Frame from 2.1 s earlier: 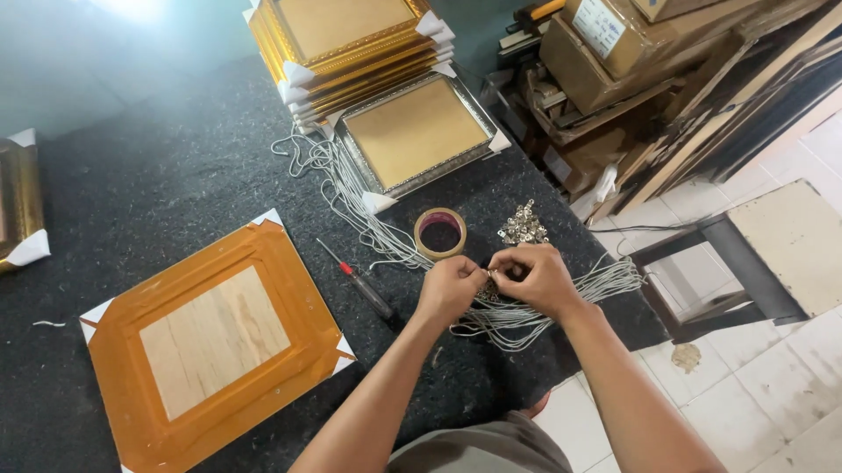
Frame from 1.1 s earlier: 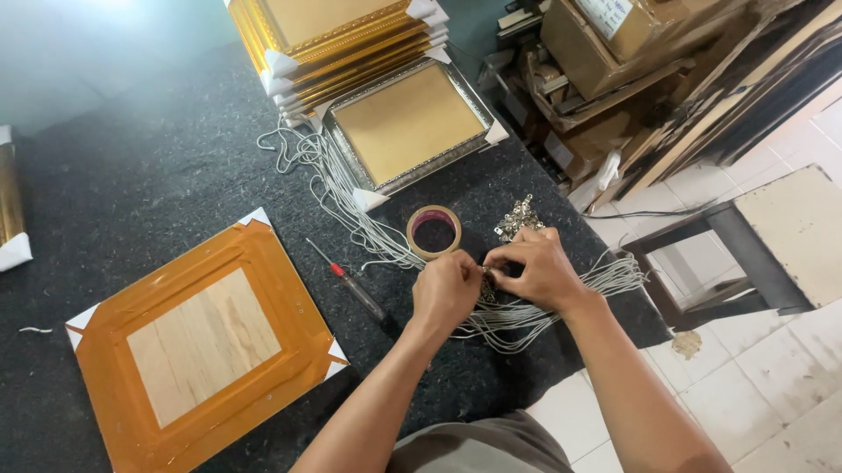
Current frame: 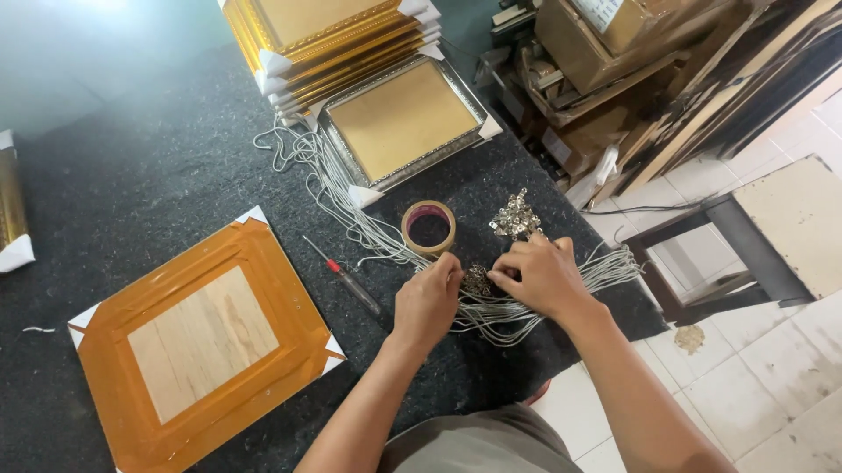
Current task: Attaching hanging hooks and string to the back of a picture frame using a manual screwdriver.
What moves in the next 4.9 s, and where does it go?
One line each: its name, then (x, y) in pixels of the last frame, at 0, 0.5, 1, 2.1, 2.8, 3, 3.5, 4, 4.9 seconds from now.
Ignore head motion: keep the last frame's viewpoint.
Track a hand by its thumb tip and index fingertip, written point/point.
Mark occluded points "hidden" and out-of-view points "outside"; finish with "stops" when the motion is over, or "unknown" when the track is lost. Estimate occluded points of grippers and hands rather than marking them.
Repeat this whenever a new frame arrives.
small metal hanging hook: (462, 273) (455, 282) (447, 285) (459, 283) (477, 288) (480, 286) (483, 277) (488, 275) (454, 272)
left hand: (458, 273)/(456, 280) (453, 292)/(444, 296) (438, 288)/(436, 292) (447, 284)/(452, 289) (466, 293)/(468, 299) (470, 291)/(474, 300) (471, 277)/(480, 284) (477, 278)/(482, 288) (442, 277)/(447, 280)
right hand: (492, 277)/(498, 276) (495, 303)/(504, 310) (478, 301)/(484, 300) (481, 276)/(475, 282) (487, 288)/(489, 295) (486, 289)/(491, 292) (485, 285)/(487, 262) (478, 289)/(482, 269) (495, 275)/(492, 271)

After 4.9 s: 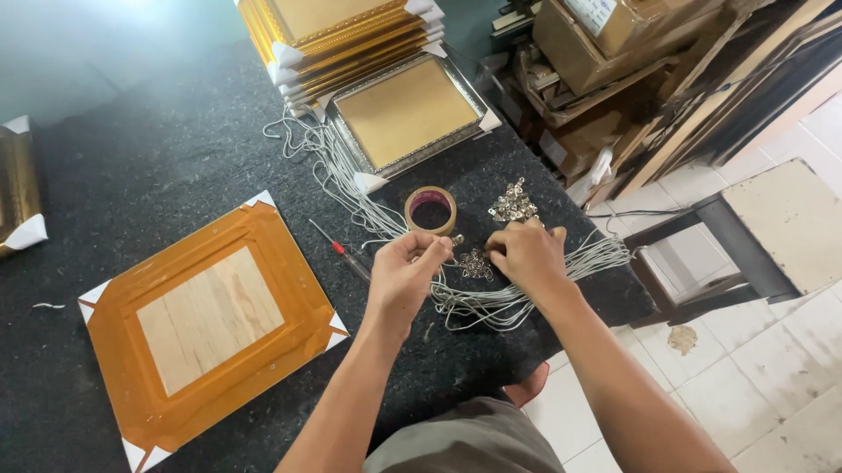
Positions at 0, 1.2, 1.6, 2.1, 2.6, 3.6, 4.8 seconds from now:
small metal hanging hook: (455, 240) (177, 335) (119, 369) (141, 351) (135, 338) (143, 344) (135, 347)
left hand: (445, 244)/(448, 249) (159, 349)/(179, 348) (96, 383)/(125, 379) (84, 376)/(127, 374) (73, 362)/(112, 360) (61, 364)/(117, 353) (65, 379)/(65, 377)
right hand: (493, 256)/(490, 253) (178, 338)/(182, 311) (130, 379)/(127, 345) (151, 366)/(166, 321) (157, 332)/(157, 313) (182, 334)/(190, 331) (182, 331)/(190, 327)

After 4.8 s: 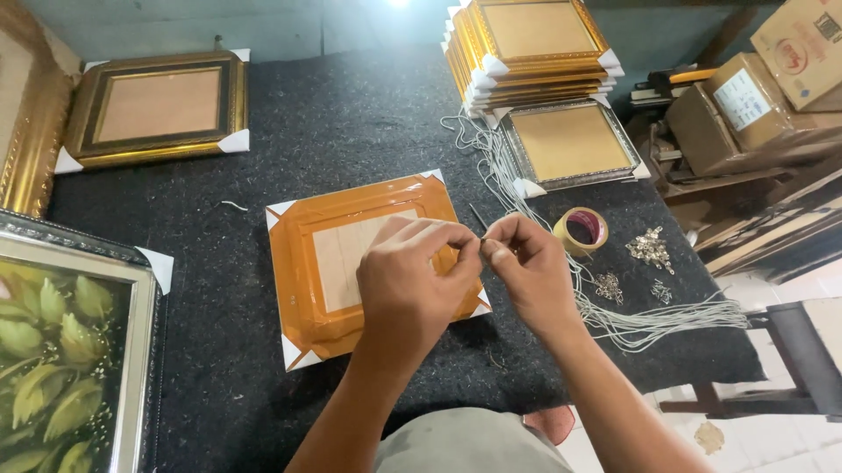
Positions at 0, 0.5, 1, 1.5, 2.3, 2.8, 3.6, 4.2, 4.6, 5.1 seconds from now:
small metal hanging hook: (480, 242) (480, 243) (482, 239) (465, 245) (639, 286) (652, 283) (652, 273) (621, 270) (544, 255) (459, 265)
small screw: hidden hidden hidden hidden hidden hidden hidden (643, 269) (547, 258) (465, 265)
left hand: (474, 242)/(470, 241) (473, 243)/(479, 245) (476, 247)/(478, 239) (463, 247)/(461, 241) (636, 289)/(635, 282) (652, 286)/(647, 284) (651, 273)/(650, 276) (620, 269)/(614, 262) (546, 258)/(541, 250) (457, 267)/(453, 258)
right hand: (487, 245)/(483, 245) (488, 247)/(483, 246) (488, 242)/(484, 251) (511, 253)/(499, 253) (687, 293)/(683, 299) (674, 267)/(671, 274) (690, 284)/(686, 288) (644, 274)/(642, 270) (555, 270)/(546, 254) (473, 274)/(471, 261)

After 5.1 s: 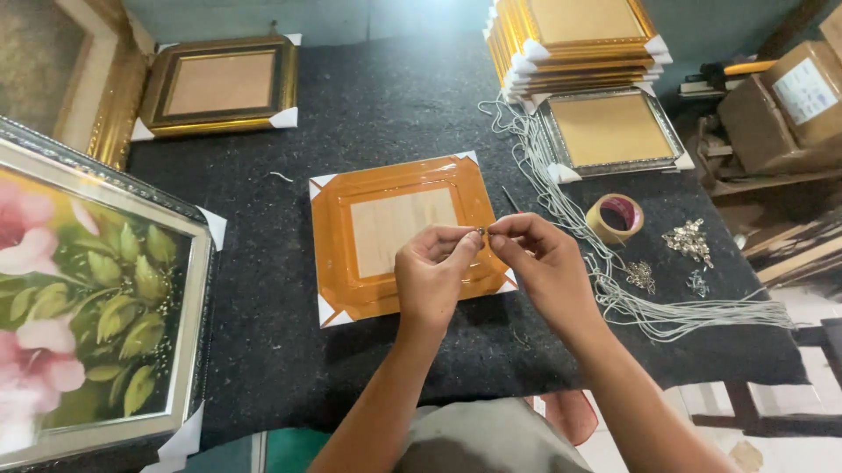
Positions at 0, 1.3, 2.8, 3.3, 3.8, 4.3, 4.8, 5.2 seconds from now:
screwdriver with red collar: (514, 208) (514, 208) (514, 208) (514, 208) (514, 208) (532, 232) (466, 277) (520, 275)
small metal hanging hook: (480, 233) (457, 198) (456, 200) (451, 200) (461, 218) (374, 267) (385, 274) (486, 240)
small screw: (485, 233) (462, 198) (457, 200) (453, 199) (462, 218) (375, 265) (386, 273) (488, 240)
left hand: (478, 233)/(475, 225) (456, 206)/(449, 198) (452, 208)/(450, 204) (451, 210)/(446, 202) (459, 222)/(454, 219) (372, 272)/(371, 268) (380, 280)/(382, 271) (484, 241)/(487, 237)
right hand: (493, 241)/(492, 230) (472, 197)/(461, 200) (467, 200)/(465, 199) (476, 182)/(457, 199) (475, 205)/(472, 223) (535, 256)/(546, 231) (458, 307)/(454, 288) (524, 305)/(520, 290)

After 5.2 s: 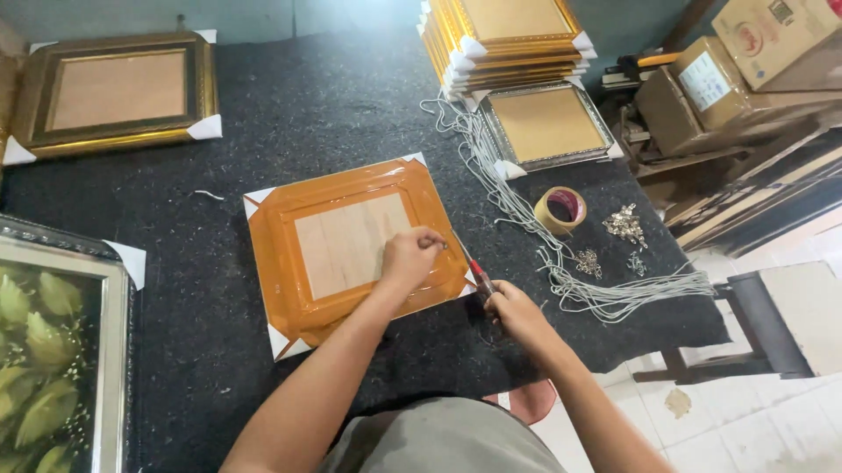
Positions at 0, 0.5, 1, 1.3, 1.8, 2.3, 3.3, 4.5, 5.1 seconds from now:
screwdriver with red collar: (479, 275) (504, 253) (500, 252) (496, 253) (495, 241) (476, 215) (476, 218) (501, 222) (486, 220)
right hand: (487, 306)/(481, 290) (517, 269)/(505, 248) (512, 266)/(501, 247) (512, 266)/(500, 249) (510, 255)/(507, 235) (481, 212)/(477, 197) (476, 221)/(471, 215) (513, 213)/(518, 212) (503, 226)/(488, 212)

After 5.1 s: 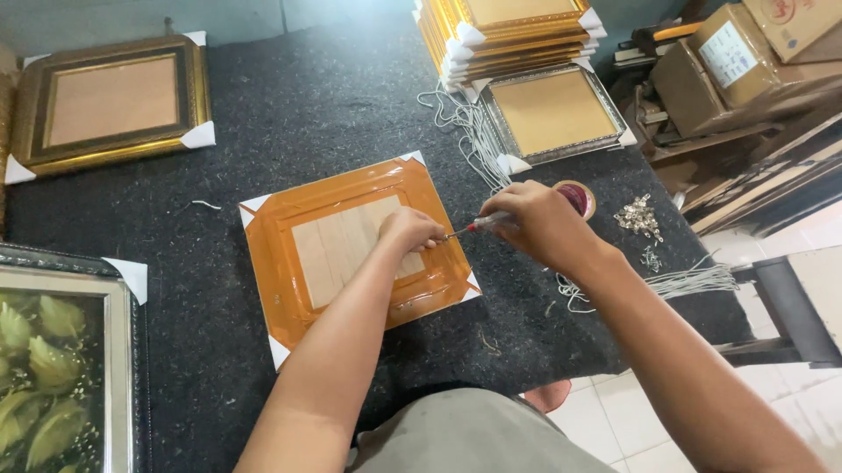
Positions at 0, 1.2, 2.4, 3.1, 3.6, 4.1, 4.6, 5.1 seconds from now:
screwdriver with red collar: (482, 223) (476, 217) (476, 218) (468, 220) stops
right hand: (499, 229)/(483, 215) (495, 218)/(472, 199) (466, 200)/(498, 205) (466, 218)/(476, 189) (469, 209)/(483, 201) (461, 208)/(469, 220) (480, 212)/(467, 215) (484, 213)/(475, 194)

